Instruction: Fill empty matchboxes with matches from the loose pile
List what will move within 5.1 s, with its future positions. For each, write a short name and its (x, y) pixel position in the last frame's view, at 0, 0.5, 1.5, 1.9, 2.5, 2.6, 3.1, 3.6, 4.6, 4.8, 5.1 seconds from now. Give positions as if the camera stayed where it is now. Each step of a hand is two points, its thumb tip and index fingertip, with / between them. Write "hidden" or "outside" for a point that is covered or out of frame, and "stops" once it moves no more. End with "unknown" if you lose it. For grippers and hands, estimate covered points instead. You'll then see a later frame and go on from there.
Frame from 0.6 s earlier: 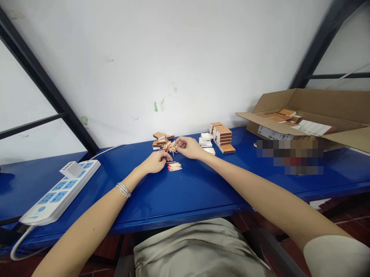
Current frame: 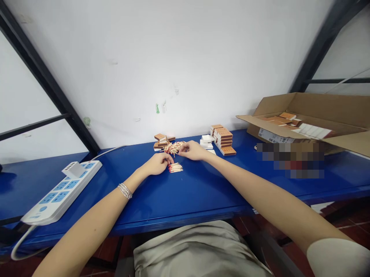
right hand: (179, 154)/(180, 156) (178, 152)/(177, 155) (180, 153)/(181, 155) (177, 153)/(176, 156) (174, 161)/(174, 159) (173, 164)/(172, 161) (179, 154)/(179, 154) (179, 150)/(178, 152) (182, 154)/(178, 153) (180, 154)/(178, 156) (183, 155)/(182, 157)

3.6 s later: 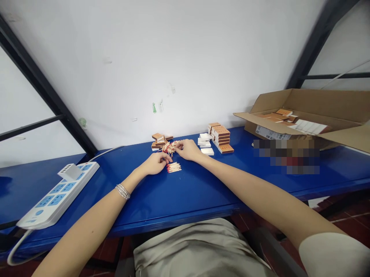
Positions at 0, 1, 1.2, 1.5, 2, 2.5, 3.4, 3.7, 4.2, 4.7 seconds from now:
left hand: (163, 164)/(172, 163) (164, 165)/(174, 166) (164, 165)/(174, 165) (160, 160)/(168, 159) (161, 161)/(166, 159) (163, 160)/(165, 160) (163, 158)/(163, 159) (163, 157)/(163, 159) (169, 157)/(168, 158) (170, 153)/(169, 157)
right hand: (177, 150)/(176, 152) (180, 153)/(176, 153) (178, 153)/(176, 156) (181, 155)/(180, 156) (176, 156)/(173, 156) (176, 164)/(174, 162) (177, 156)/(177, 158) (178, 161)/(177, 162) (176, 160)/(174, 159) (177, 160)/(177, 160)

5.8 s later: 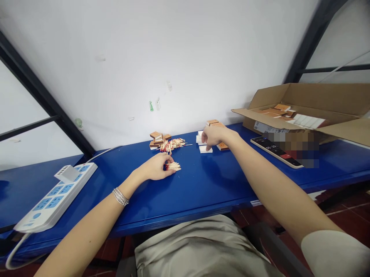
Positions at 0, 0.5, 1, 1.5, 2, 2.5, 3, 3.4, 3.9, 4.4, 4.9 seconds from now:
white matchbox tray: (206, 149) (204, 153) (186, 171) (187, 171) stops
bunch of red-tipped matches: (173, 166) (172, 166) (172, 165) (172, 165) (172, 164) (172, 162) (172, 160) (173, 158) (181, 162) (187, 168) (189, 170)
left hand: (174, 171)/(173, 166) (173, 170)/(173, 165) (172, 168)/(172, 166) (174, 165)/(172, 165) (174, 167)/(173, 166) (174, 164)/(173, 167) (172, 162)/(172, 164) (170, 160)/(173, 161) (181, 164)/(182, 166) (184, 170)/(187, 170) (186, 172)/(190, 171)
right hand: (206, 153)/(205, 145) (205, 161)/(203, 151) (184, 172)/(180, 162) (176, 170)/(173, 163) (177, 170)/(173, 162) (174, 166)/(174, 161) (174, 163)/(175, 161) (174, 161)/(176, 159) (184, 165)/(186, 164) (196, 168)/(192, 169) (199, 181)/(190, 166)

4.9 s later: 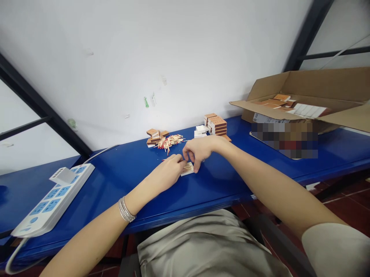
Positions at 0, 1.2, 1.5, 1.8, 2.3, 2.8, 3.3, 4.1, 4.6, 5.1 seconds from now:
white matchbox tray: (187, 168) (185, 157) (184, 157) (182, 154) (183, 153) (181, 150) (182, 147) (188, 164) stops
bunch of red-tipped matches: (187, 167) (185, 155) (184, 156) (182, 154) (183, 153) (181, 150) (182, 146) (188, 163) stops
left hand: (184, 168)/(188, 167) (170, 165)/(168, 156) (170, 166)/(169, 158) (169, 165)/(168, 158) (171, 164)/(170, 154) (177, 163)/(177, 149) (173, 163)/(170, 149) (170, 161)/(169, 160) (172, 159)/(170, 159) (172, 158)/(171, 159)
right hand: (197, 177)/(189, 163) (194, 164)/(187, 157) (193, 162)/(185, 154) (191, 161)/(184, 153) (190, 160)/(185, 152) (185, 157)/(182, 149) (186, 156)/(185, 147) (181, 160)/(181, 153) (175, 161)/(173, 157) (174, 157)/(173, 157)

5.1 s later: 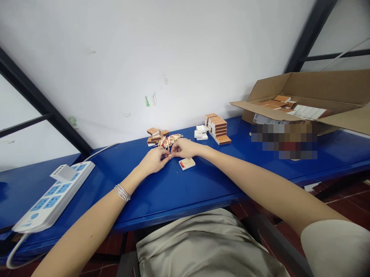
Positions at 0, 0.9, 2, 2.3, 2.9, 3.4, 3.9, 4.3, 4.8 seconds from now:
small bunch of red-tipped matches: (172, 155) (171, 155) (185, 160) (186, 161) (186, 162) hidden hidden hidden hidden
left hand: (171, 157)/(171, 158) (171, 156)/(170, 157) (186, 162)/(189, 161) (183, 163)/(184, 161) (178, 165)/(180, 164) (177, 166)/(172, 158) (171, 160)/(168, 159) stops
right hand: (173, 156)/(173, 157) (173, 155)/(175, 157) (193, 158)/(188, 154) (190, 165)/(186, 159) (189, 169)/(188, 163) (193, 174)/(186, 161) (182, 163)/(180, 155) (177, 159)/(175, 159) (178, 159)/(175, 160)

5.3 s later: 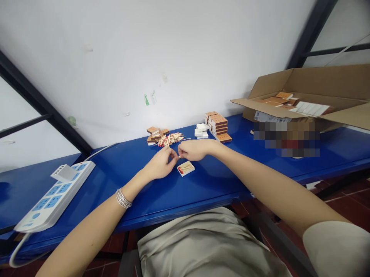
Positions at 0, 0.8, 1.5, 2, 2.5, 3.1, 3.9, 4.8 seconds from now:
white matchbox tray: (186, 168) (186, 168) (184, 168) (186, 162) (189, 161) (187, 163) (182, 160) (181, 163)
bunch of red-tipped matches: (186, 168) (186, 168) (184, 168) (186, 161) (189, 161) (187, 162) (182, 160) (181, 163)
single red-tipped match: (179, 158) (183, 166) (184, 166) (185, 161) (187, 160) (187, 163) hidden hidden
left hand: (177, 157)/(176, 159) (173, 155)/(172, 155) (188, 174)/(183, 163) (182, 167)/(184, 162) (183, 167)/(187, 160) (183, 169)/(182, 160) (179, 165)/(178, 156) (173, 163)/(178, 153)
right hand: (186, 156)/(185, 158) (191, 164)/(192, 168) (191, 164)/(189, 167) (190, 160)/(188, 162) (193, 160)/(190, 162) (193, 162)/(191, 163) (188, 152)/(187, 151) (188, 177)/(183, 160)

